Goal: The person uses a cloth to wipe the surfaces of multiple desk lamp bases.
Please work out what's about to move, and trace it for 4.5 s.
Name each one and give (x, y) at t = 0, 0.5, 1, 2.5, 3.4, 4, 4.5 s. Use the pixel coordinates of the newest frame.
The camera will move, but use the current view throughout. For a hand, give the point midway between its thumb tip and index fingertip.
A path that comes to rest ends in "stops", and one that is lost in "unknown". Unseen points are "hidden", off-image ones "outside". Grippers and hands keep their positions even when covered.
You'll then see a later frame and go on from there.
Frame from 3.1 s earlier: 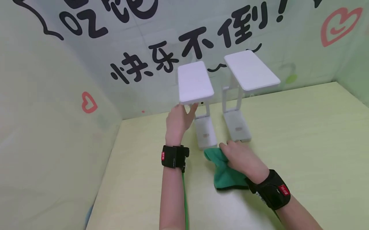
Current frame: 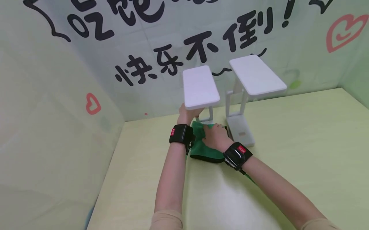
green cloth with black trim: (205, 144) (205, 143) (204, 141) (213, 152) (207, 138) stops
right hand: (202, 132) (196, 129) (193, 134) (201, 146) (205, 130) (204, 127) (201, 130)

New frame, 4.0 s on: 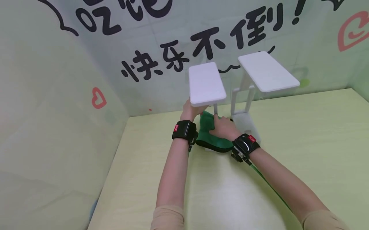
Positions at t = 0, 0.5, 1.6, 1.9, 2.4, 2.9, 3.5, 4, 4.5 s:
green cloth with black trim: (211, 134) (212, 134) (211, 136) (217, 139) (209, 138) (210, 143) (209, 151) (221, 153) (219, 151)
right hand: (209, 124) (205, 127) (204, 127) (201, 134) (194, 131) (196, 133) (195, 143) (207, 142) (202, 144)

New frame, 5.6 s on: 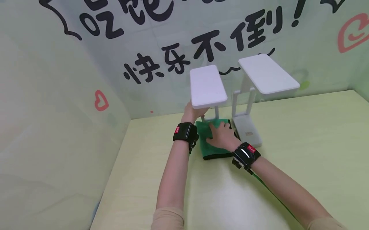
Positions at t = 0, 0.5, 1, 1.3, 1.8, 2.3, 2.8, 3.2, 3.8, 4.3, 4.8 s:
green cloth with black trim: (214, 141) (215, 137) (214, 137) (216, 150) (215, 148) (215, 145) (211, 147) (212, 146) (224, 145) (215, 150) (217, 152)
right hand: (205, 132) (207, 128) (207, 128) (206, 135) (202, 138) (199, 137) (199, 140) (196, 140) (199, 142) (202, 142) (206, 146)

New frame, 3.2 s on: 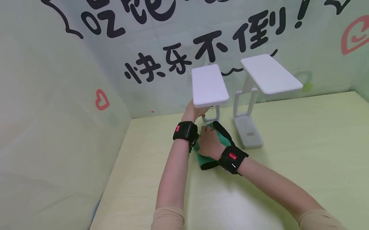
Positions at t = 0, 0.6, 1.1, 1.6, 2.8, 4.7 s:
green cloth with black trim: (212, 147) (224, 146) (216, 151) (218, 153) (221, 145) hidden
right hand: (197, 141) (200, 143) (203, 143) (206, 146) (212, 131) unknown

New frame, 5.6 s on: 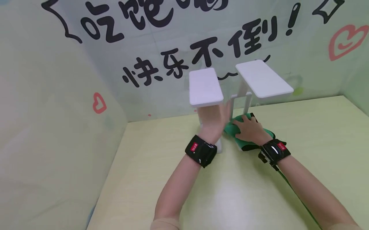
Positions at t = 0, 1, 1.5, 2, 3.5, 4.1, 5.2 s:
green cloth with black trim: (246, 134) (249, 143) (247, 145) hidden (252, 144) (255, 137) hidden
right hand: (230, 125) (234, 135) (234, 139) unknown

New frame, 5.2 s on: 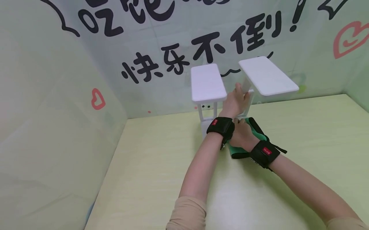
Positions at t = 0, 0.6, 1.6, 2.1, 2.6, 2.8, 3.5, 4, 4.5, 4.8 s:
green cloth with black trim: hidden (246, 142) (252, 144) (254, 139) (251, 141) (253, 130) (253, 131) (252, 139) (257, 146) (250, 137)

